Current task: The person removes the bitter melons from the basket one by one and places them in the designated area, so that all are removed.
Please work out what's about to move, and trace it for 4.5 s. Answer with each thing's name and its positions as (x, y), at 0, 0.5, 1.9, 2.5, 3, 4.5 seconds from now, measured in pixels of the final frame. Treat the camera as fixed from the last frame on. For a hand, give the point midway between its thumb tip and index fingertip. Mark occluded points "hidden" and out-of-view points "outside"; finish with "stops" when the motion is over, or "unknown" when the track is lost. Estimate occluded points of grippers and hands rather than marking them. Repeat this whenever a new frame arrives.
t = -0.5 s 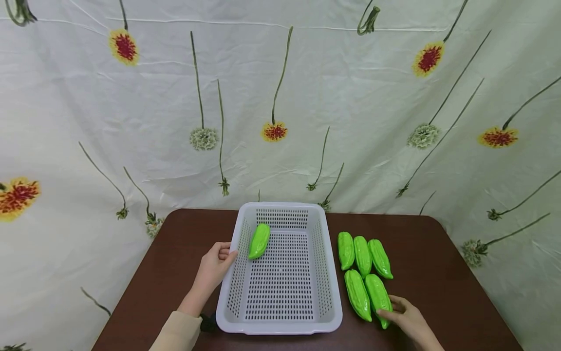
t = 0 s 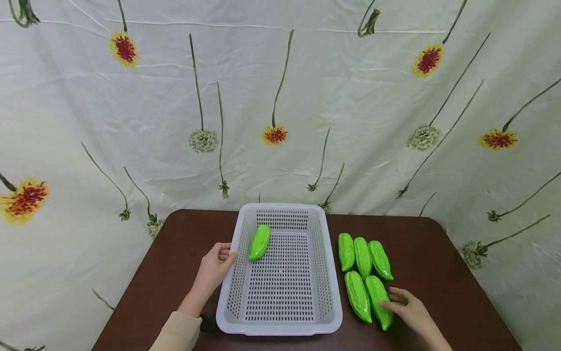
right hand: (372, 291) (359, 257) (266, 223) (256, 234) (249, 243) (253, 244)

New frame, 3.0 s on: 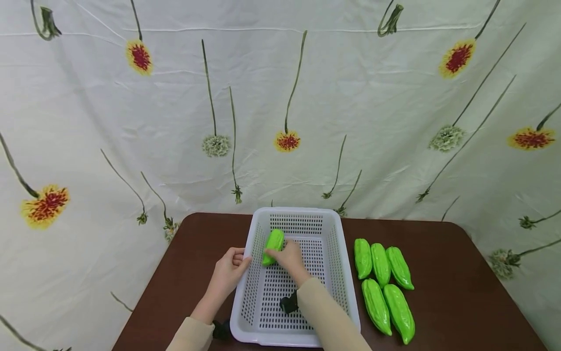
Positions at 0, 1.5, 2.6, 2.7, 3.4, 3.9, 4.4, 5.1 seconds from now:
green bitter melon: (273, 247) (275, 240) (325, 237) (338, 239) (401, 271) (419, 299) (424, 315) (422, 321)
right hand: (262, 247) (266, 248) (319, 244) (331, 246) (392, 279) (410, 306) (417, 324) (413, 329)

